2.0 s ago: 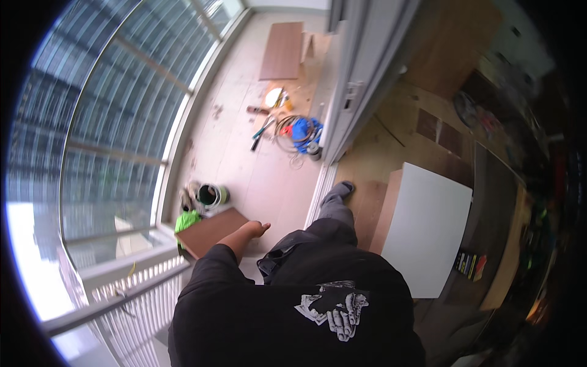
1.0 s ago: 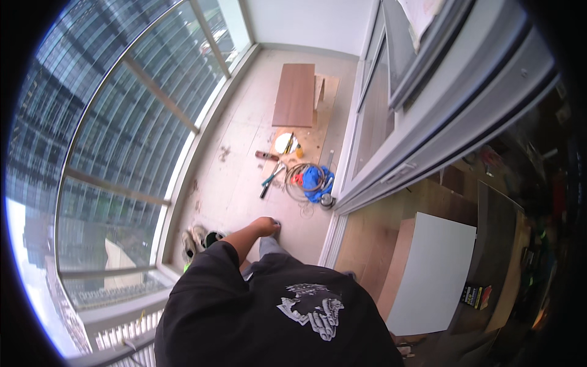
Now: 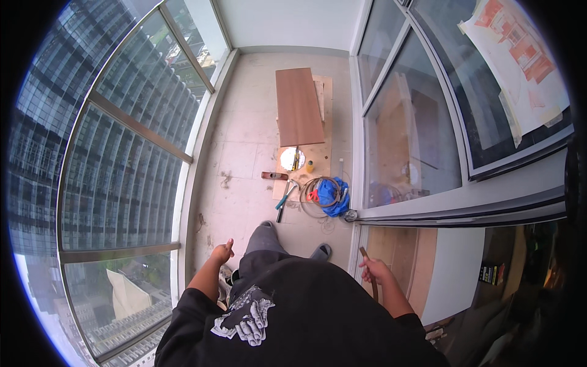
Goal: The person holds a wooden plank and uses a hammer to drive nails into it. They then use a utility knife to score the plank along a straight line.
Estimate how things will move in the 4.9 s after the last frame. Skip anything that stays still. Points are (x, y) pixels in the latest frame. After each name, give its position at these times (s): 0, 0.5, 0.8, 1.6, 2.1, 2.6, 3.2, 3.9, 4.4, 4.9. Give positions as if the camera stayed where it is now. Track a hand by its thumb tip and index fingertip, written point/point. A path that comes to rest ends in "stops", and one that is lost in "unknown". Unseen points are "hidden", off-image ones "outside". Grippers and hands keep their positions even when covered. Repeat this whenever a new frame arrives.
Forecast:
brown laminated wooden panel: (299, 106) (299, 106) (299, 106) (299, 106) (301, 110) (299, 98) (324, 98) (320, 50) (321, 58) (314, 53)
brown edge banding strip: (371, 273) (339, 254) (319, 231) (284, 142) (254, 145) (222, 148) (247, 190) (244, 188) (237, 185) (260, 159)
left hand: (232, 241)/(232, 254) (212, 188)/(210, 197) (192, 156)/(194, 162) (250, 85)/(250, 92) (286, 89)/(284, 95) (281, 80)/(284, 87) (303, 71)/(307, 76) (304, 24)/(311, 27) (305, 36)/(311, 38) (299, 34)/(306, 35)
right hand: (365, 257)/(361, 266) (332, 250)/(334, 250) (309, 226)/(312, 226) (298, 127)/(292, 133) (184, 184)/(180, 197) (218, 144)/(210, 146) (244, 184)/(239, 188) (240, 183)/(235, 185) (236, 180)/(231, 182) (258, 153)/(252, 158)

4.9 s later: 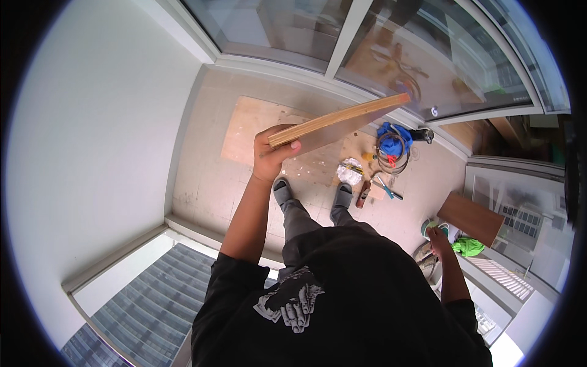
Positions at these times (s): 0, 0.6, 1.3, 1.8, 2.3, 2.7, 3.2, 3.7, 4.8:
brown laminated wooden panel: (338, 128) (320, 141) (321, 144) (322, 144) (321, 143) (315, 145) (312, 148) stops
brown edge banding strip: (435, 228) (353, 150) (317, 133) (313, 130) (311, 129) (307, 130) (310, 132) stops
left hand: (299, 146)/(298, 131) (292, 151)/(280, 134) (290, 154)/(278, 139) (289, 153)/(278, 142) (289, 151)/(277, 139) (286, 154)/(276, 132) stops
right hand: (428, 228)/(427, 235) (368, 164)/(363, 142) (327, 143)/(318, 126) (322, 140)/(311, 124) (319, 138)/(310, 122) (320, 135)/(312, 120) (319, 140)/(311, 125) stops

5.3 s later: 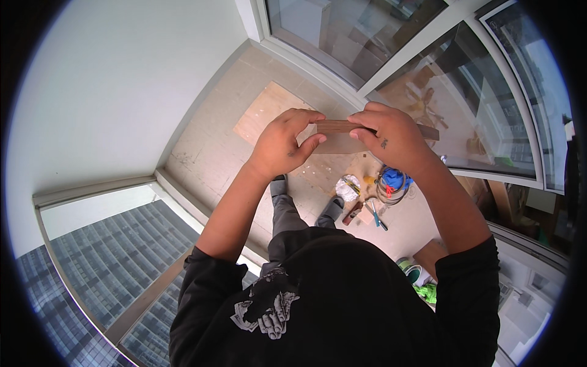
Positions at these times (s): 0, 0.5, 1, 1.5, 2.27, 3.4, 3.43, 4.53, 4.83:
brown laminated wooden panel: (339, 144) (342, 144) (355, 142) (355, 142) (355, 145) (348, 142) (348, 142) (381, 146) (384, 147)
brown edge banding strip: (351, 127) (351, 125) (364, 124) (364, 125) (365, 128) (363, 126) (363, 126) (386, 129) (393, 130)
left hand: (323, 138)/(321, 119) (329, 135)/(329, 115) (330, 133)/(329, 118) (330, 133)/(328, 117) (331, 135)/(328, 120) (310, 126)/(312, 128) (309, 126)/(312, 128) (357, 135)/(359, 123) (357, 135)/(359, 123)
right hand: (356, 134)/(354, 123) (358, 133)/(355, 119) (385, 135)/(381, 119) (383, 136)/(381, 121) (383, 139)/(380, 125) (383, 137)/(380, 123) (384, 136)/(380, 123) (422, 130)/(424, 123) (436, 132)/(436, 131)

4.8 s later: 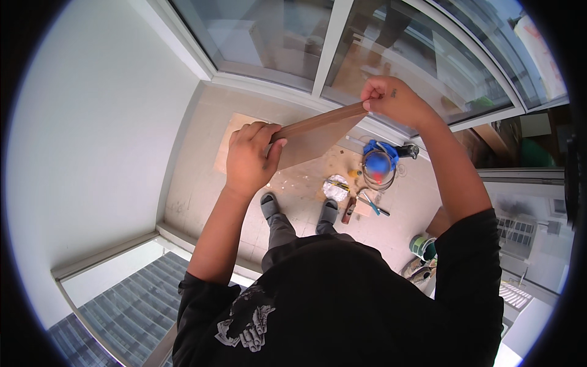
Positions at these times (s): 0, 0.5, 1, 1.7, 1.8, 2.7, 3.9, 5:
brown laminated wooden panel: (314, 141) (312, 143) (314, 141) (301, 146) (298, 146) (302, 134) (283, 139) (272, 141)
brown edge banding strip: (316, 121) (315, 122) (315, 122) (299, 129) (299, 129) (307, 120) (295, 111) (247, 111)
right hand: (366, 104)/(367, 103) (364, 105)/(365, 105) (363, 106)/(363, 106) (366, 108)/(367, 107) (366, 108)/(367, 107) (378, 96)/(378, 95) (373, 98)/(369, 90) (255, 113)/(247, 103)

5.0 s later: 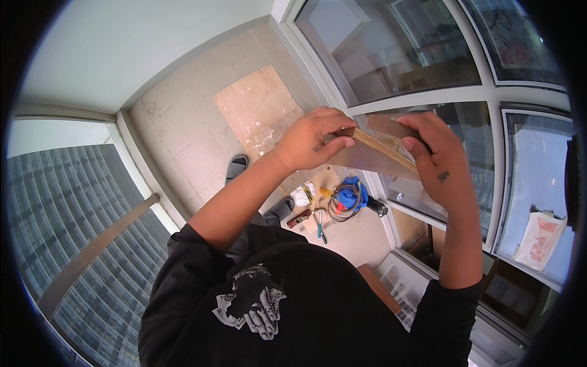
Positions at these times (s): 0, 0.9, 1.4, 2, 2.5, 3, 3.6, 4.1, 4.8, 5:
brown edge banding strip: (400, 129) (391, 140) (382, 135) (380, 133) (377, 134) (376, 135) (377, 140) (384, 145) stops
left hand: (350, 143)/(354, 128) (348, 133)/(355, 124) (352, 137)/(358, 118) (353, 136)/(359, 117) (355, 132)/(359, 120) (350, 131)/(357, 119) (353, 139)/(362, 124) (350, 138)/(356, 122) stops
right hand: (408, 140)/(406, 124) (401, 150)/(398, 136) (390, 144)/(386, 129) (388, 144)/(384, 128) (386, 144)/(383, 128) (383, 145)/(381, 130) (383, 151)/(384, 134) (399, 160)/(400, 149) stops

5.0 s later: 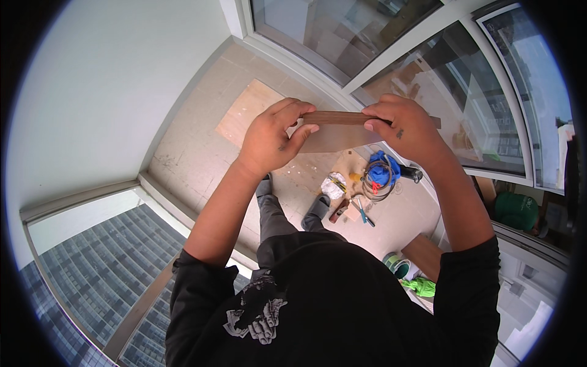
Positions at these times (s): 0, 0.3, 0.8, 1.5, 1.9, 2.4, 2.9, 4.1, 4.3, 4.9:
brown laminated wooden panel: (339, 138) (336, 138) (358, 141) (372, 139) (370, 140) (369, 142) (370, 144) (376, 154) stops
brown edge banding strip: (350, 117) (352, 119) (358, 120) (382, 119) (380, 120) (380, 122) (382, 122) (337, 121) (337, 119) (342, 118)
left hand: (312, 127)/(311, 109) (296, 115)/(291, 117) (347, 126)/(349, 110) (347, 125)/(347, 113) (347, 126)/(345, 114) (346, 128)/(344, 115) (356, 129)/(354, 116) (406, 132)/(399, 119) stops
right hand: (372, 125)/(370, 114) (371, 126)/(370, 115) (369, 128)/(368, 119) (425, 123)/(427, 123) (425, 125)/(425, 122) (422, 125)/(423, 122) (417, 124)/(419, 120) (417, 121)/(416, 127) (417, 121)/(416, 127) (422, 130)/(427, 116)

